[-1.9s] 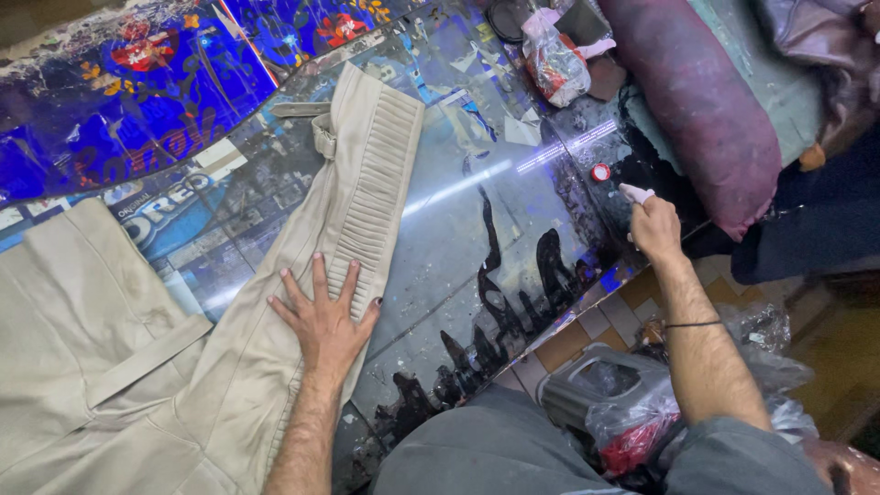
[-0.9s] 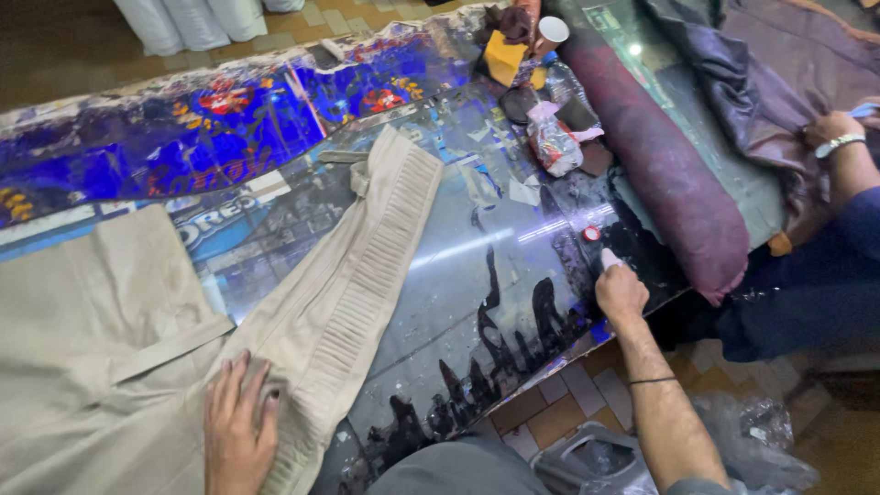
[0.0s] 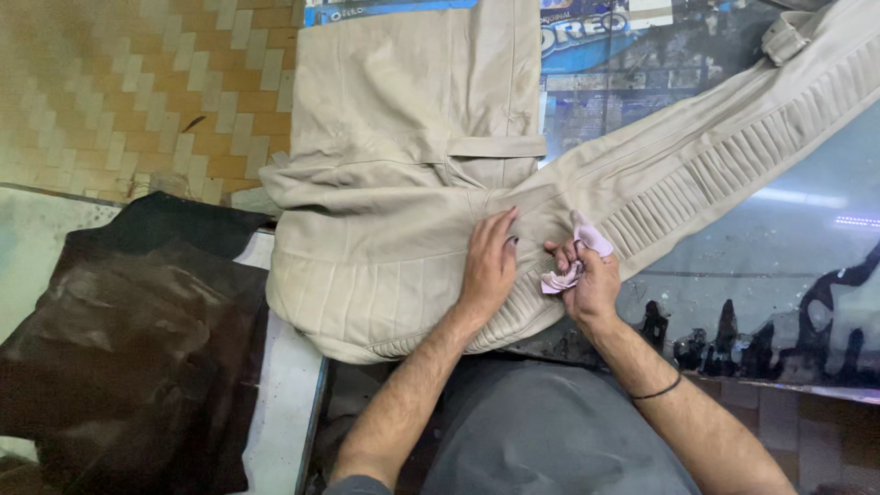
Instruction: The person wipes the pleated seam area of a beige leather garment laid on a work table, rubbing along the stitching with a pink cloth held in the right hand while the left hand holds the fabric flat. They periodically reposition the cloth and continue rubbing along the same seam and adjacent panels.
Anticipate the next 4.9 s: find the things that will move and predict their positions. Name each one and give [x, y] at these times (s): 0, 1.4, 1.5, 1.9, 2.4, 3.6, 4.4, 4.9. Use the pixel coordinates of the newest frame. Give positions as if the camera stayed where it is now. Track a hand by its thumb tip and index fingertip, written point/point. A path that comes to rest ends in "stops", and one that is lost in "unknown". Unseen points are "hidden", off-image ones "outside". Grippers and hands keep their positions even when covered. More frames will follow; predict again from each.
small pink cloth: [584, 245] [537, 267] [535, 266] [539, 250] [531, 269] [541, 274] [536, 271] [532, 269]
left hand: [510, 247]/[511, 210] [520, 276]/[522, 220] stops
right hand: [577, 248]/[569, 231] [532, 281]/[537, 268] [528, 283]/[533, 264] [528, 288]/[533, 288] [524, 295]/[530, 268] [541, 293]/[538, 266] [543, 300]/[545, 289] [527, 295]/[532, 279]

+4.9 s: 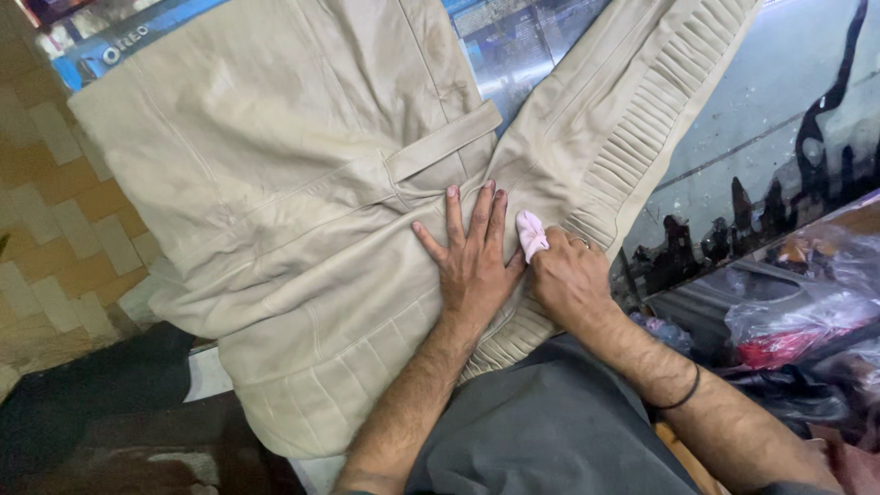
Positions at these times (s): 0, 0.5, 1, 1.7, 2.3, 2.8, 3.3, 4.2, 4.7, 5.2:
small pink cloth: [531, 234] [526, 237] [521, 222] [525, 224] [517, 215] [531, 243] [517, 235] [512, 222] [523, 245] [553, 244]
left hand: [524, 253]/[501, 193] [514, 258]/[498, 198] [503, 242]/[500, 192] [521, 256]/[498, 194] [521, 252]/[495, 193] [526, 250]/[495, 193] [517, 258]/[492, 195] [516, 254]/[489, 194] [514, 255]/[485, 193] [511, 250]/[481, 193]
right hand: [542, 264]/[535, 243] [531, 263]/[533, 247] [532, 266]/[538, 263] [538, 260]/[538, 251] [535, 256]/[537, 249] [546, 263]/[535, 244] [538, 264]/[538, 263] [533, 256]/[533, 248] [537, 262]/[520, 234] [566, 269]/[565, 263]

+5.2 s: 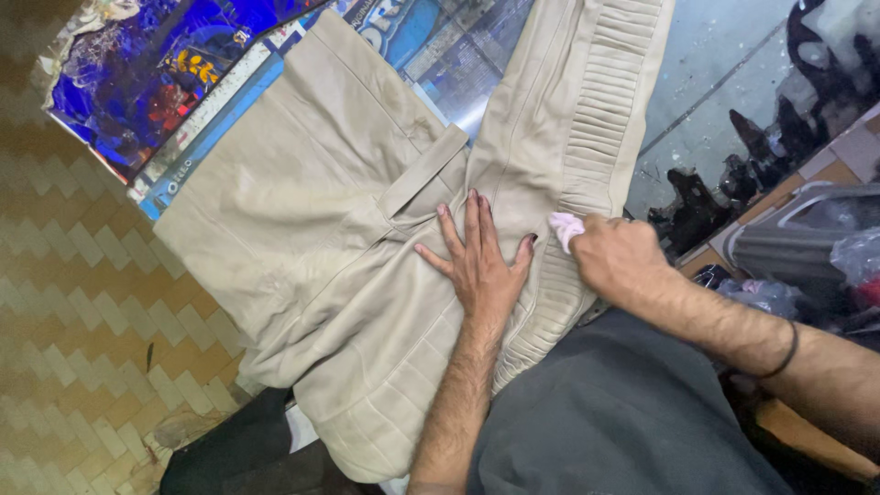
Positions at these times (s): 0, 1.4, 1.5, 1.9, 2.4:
small pink cloth: [565, 228] [584, 151] [587, 167] [577, 197] [546, 184]
left hand: [527, 245]/[481, 201] [489, 246]/[476, 199] [501, 248]/[481, 201] [521, 253]/[464, 197] [521, 253]/[462, 193]
right hand: [584, 248]/[584, 243] [573, 158]/[563, 120] [576, 178]/[564, 147] [567, 212]/[554, 190] [560, 218]/[548, 206]

